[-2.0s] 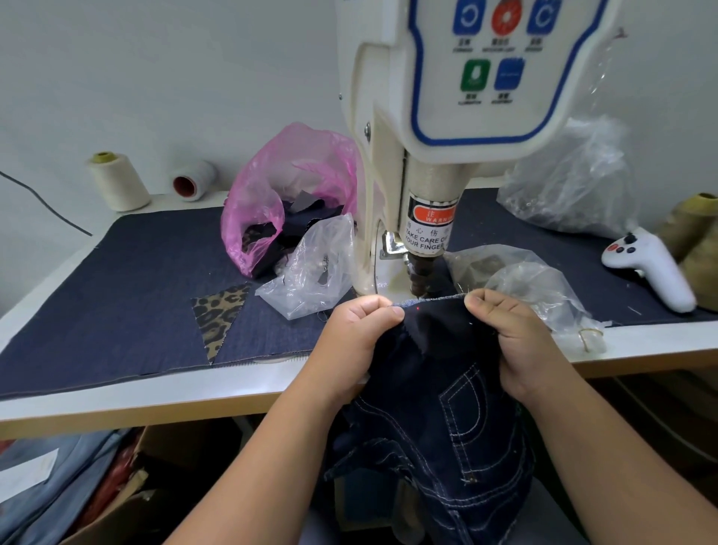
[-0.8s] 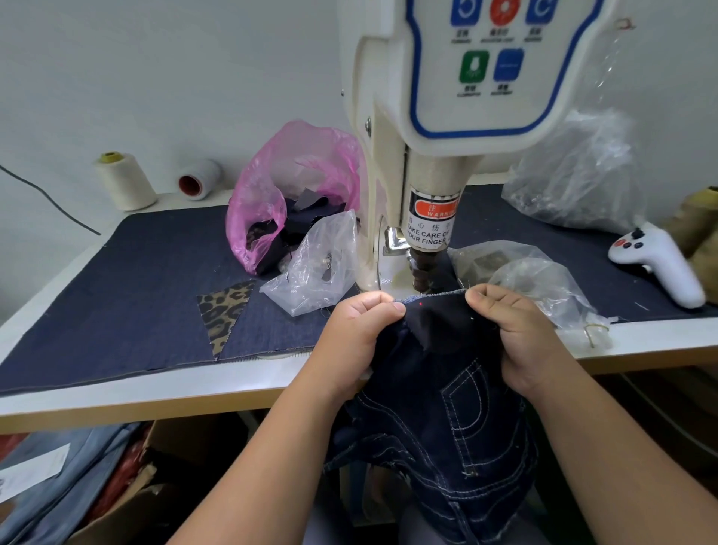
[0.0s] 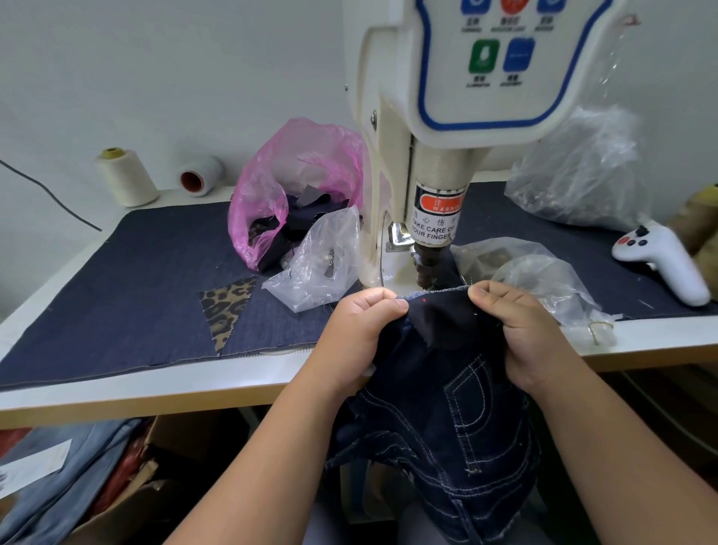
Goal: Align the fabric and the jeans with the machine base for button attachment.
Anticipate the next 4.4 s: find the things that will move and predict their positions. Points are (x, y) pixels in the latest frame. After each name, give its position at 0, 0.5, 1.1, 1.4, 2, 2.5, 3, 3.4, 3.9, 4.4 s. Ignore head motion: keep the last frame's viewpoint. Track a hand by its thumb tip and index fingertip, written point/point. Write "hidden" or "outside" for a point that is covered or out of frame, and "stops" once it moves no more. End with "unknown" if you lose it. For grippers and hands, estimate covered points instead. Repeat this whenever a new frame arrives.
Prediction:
dark blue denim jeans: (442, 427) (442, 427) (441, 427) (441, 428) (438, 431) (436, 461) (398, 456) (424, 432) (393, 499) (272, 386)
black fabric piece: (442, 319) (443, 319) (443, 319) (442, 320) (438, 332) (426, 380) (415, 363) (422, 342) (383, 389) (162, 195)
left hand: (406, 305)/(400, 324) (410, 306)/(399, 324) (407, 306)/(397, 324) (408, 305)/(397, 322) (402, 305)/(389, 323) (425, 334)/(422, 361) (423, 320)/(411, 349) (398, 307)/(396, 338) (414, 464)/(423, 372) (255, 262)/(260, 250)
right hand: (465, 291)/(463, 303) (464, 290)/(462, 303) (464, 290)/(463, 304) (464, 290)/(459, 301) (465, 296)/(462, 307) (441, 318)/(432, 331) (459, 339)/(456, 350) (464, 313)/(453, 319) (367, 325)/(362, 326) (284, 453)/(322, 326)

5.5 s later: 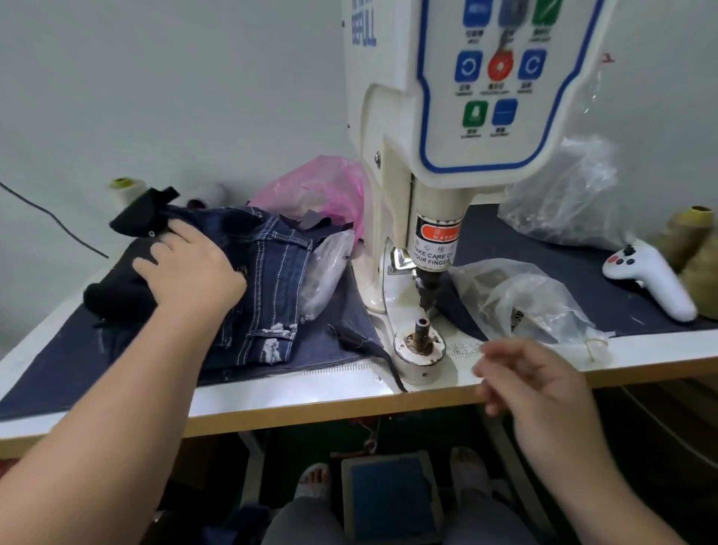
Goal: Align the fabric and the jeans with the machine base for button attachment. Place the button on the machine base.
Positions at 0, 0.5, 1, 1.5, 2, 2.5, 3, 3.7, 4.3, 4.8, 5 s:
dark blue denim jeans: (224, 287) (197, 305) stops
black fabric piece: (116, 297) (110, 323) stops
small brass button cap: hidden hidden hidden (518, 315) (515, 312) (464, 318) (461, 322) hidden hidden hidden hidden
left hand: (240, 276)/(172, 226) (312, 289)/(325, 292) (319, 291)/(333, 293) (319, 287)/(326, 283) (315, 314)/(315, 310) (324, 283)/(336, 271) (329, 272)/(336, 259) (410, 313)/(393, 271) (422, 316)/(387, 264) (414, 317)/(386, 264) (397, 298)/(382, 272)
right hand: (479, 364)/(477, 347) (526, 327)/(515, 328) (522, 323)/(514, 332) (526, 313)/(522, 325) (512, 316)/(515, 316) (464, 320)/(460, 317) (463, 326)/(458, 323) (464, 328)/(460, 324) (465, 328)/(460, 325) (465, 327)/(461, 323) (467, 318)/(465, 319)

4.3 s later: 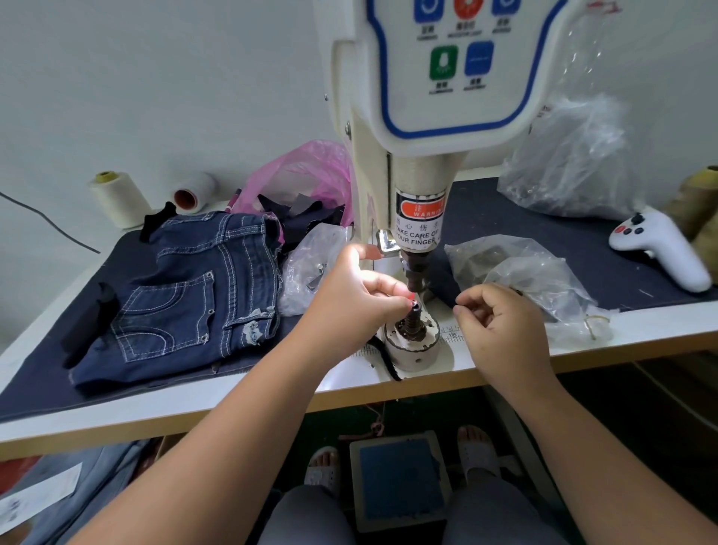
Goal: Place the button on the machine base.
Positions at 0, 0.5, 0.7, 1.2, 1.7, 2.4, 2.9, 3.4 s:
small brass button cap: hidden hidden hidden (429, 306) (417, 303) (415, 297) (413, 295) (414, 290)
left hand: (413, 300)/(376, 246) (404, 301)/(375, 246) (386, 282)/(370, 255) (385, 279)/(385, 314) (411, 307)/(424, 304) (407, 303)/(415, 306) (406, 297)/(413, 297) (403, 306)/(408, 310)
right hand: (461, 310)/(455, 307) (461, 309)/(456, 305) (462, 300)/(459, 300) (426, 308)/(425, 303) (420, 307)/(411, 306) (420, 298)/(423, 280) (414, 295)/(422, 273) (417, 300)/(428, 281)

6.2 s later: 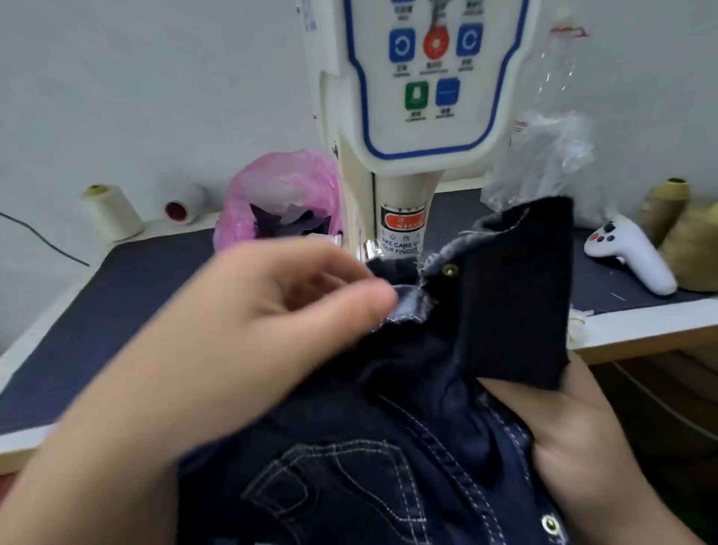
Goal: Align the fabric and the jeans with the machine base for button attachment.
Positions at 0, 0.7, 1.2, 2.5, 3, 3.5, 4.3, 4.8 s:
dark blue denim jeans: (376, 449) (391, 435) (376, 432) (389, 463) (366, 459) (428, 475) (385, 507) (388, 481)
black fabric piece: (516, 298) (439, 330) (424, 324) (388, 373) (431, 372) (404, 392) (401, 425) (405, 413)
left hand: (417, 306)/(395, 284) (398, 330)/(407, 325) (389, 351)/(363, 323) (393, 330)/(421, 337) (394, 352)/(382, 376) (388, 351)/(387, 367) (373, 397)/(391, 413) (401, 403)/(409, 405)
right hand: (490, 388)/(455, 344) (460, 385)/(438, 304) (441, 328)/(424, 293) (428, 361)/(413, 356) (453, 355)/(452, 321) (430, 368)/(431, 362) (436, 428)/(468, 406) (445, 413)/(460, 396)

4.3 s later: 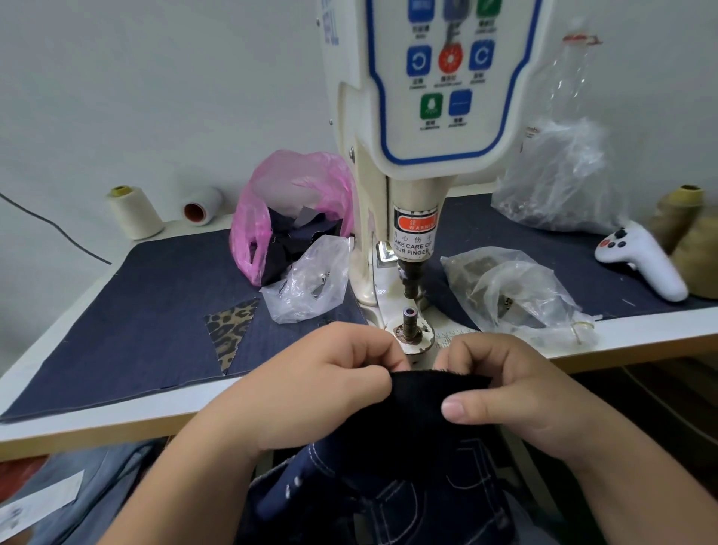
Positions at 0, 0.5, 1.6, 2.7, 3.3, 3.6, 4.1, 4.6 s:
dark blue denim jeans: (393, 500) (397, 480) (374, 473) (399, 424) (402, 427) (402, 431) stops
black fabric piece: (409, 421) (415, 413) (397, 393) (383, 345) (386, 348) stops
left hand: (383, 389)/(400, 405) (410, 397)/(418, 399) (413, 375)/(414, 368) (379, 319)/(372, 323) (380, 324)/(375, 329) stops
right hand: (443, 420)/(475, 400) (452, 406)/(467, 391) (424, 371)/(398, 355) (419, 316)/(416, 321) (425, 316)/(426, 324) stops

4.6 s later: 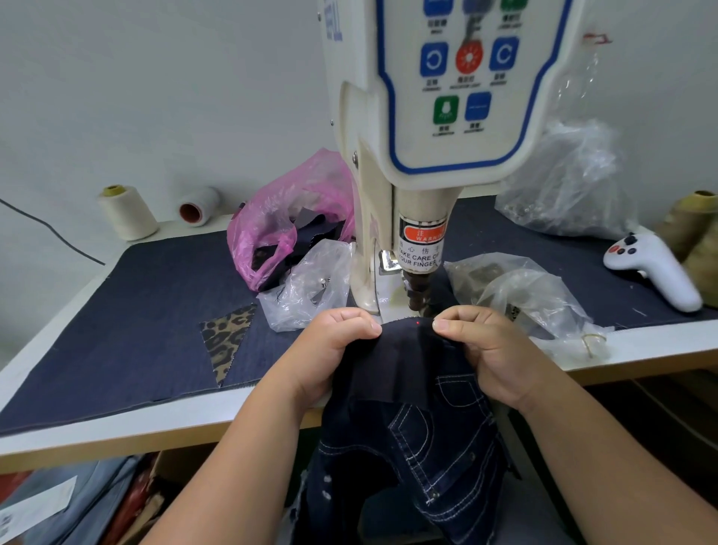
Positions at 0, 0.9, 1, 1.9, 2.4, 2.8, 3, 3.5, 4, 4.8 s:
dark blue denim jeans: (408, 452) (407, 451) (407, 450) (408, 451) (408, 451) (409, 451) (409, 451) (408, 457) (466, 541) (428, 504)
black fabric piece: (390, 362) (390, 362) (390, 361) (391, 361) (392, 361) (391, 360) (391, 361) (392, 365) (422, 403) (415, 307)
small brass button cap: hidden hidden hidden hidden hidden (414, 322) (414, 322) (415, 325) (430, 342) hidden
left hand: (380, 335)/(376, 342) (380, 336)/(376, 342) (380, 336)/(377, 341) (380, 338)/(377, 343) (380, 336)/(376, 342) (381, 336)/(376, 341) (380, 335)/(376, 342) (384, 338)/(382, 347) (418, 455)/(425, 404) (406, 371)/(384, 306)
right hand: (433, 330)/(429, 334) (433, 329)/(430, 333) (433, 329)/(430, 333) (431, 327)/(429, 332) (433, 328)/(429, 332) (434, 328)/(430, 332) (434, 328)/(430, 332) (436, 329)/(430, 334) (474, 347)/(473, 349) (464, 454)/(443, 376)

